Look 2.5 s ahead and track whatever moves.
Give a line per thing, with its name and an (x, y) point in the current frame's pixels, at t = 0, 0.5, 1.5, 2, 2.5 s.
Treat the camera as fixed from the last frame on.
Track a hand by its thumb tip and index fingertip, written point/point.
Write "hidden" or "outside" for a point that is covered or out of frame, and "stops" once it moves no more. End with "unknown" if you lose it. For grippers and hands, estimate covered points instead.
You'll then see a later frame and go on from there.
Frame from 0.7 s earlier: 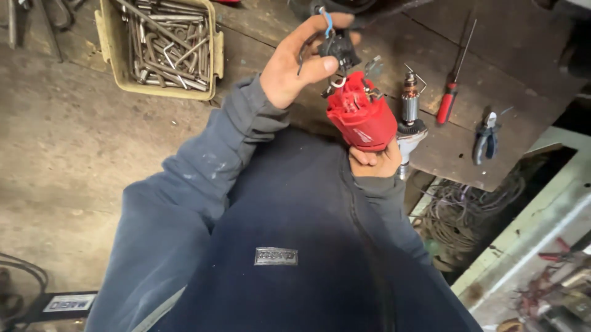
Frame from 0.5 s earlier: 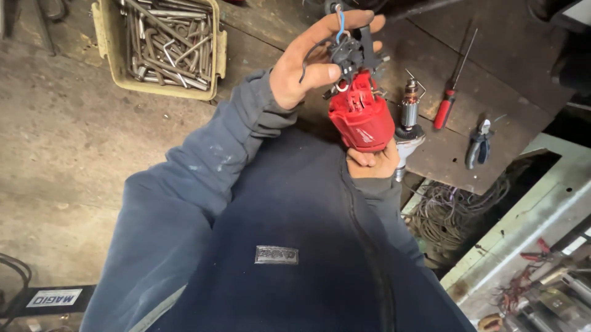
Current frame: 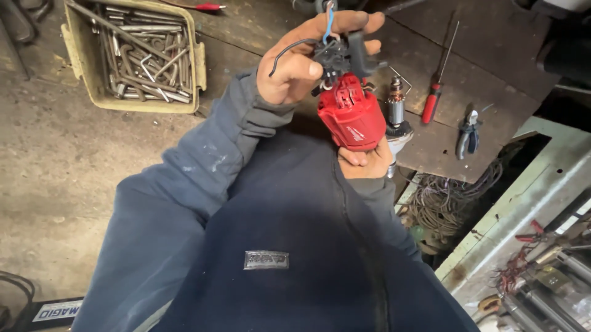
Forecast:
red drill motor housing with wired black switch: (352, 113) (352, 116) (340, 116) (336, 118) (341, 120)
left hand: (316, 74)/(359, 23) (281, 99)/(302, 55) (262, 104)/(265, 73) (289, 86)/(323, 34) (272, 107)/(285, 94)
right hand: (379, 125)/(365, 107) (383, 132)/(372, 123) (376, 136)/(364, 137) (375, 134)/(361, 138) (368, 139)/(356, 143)

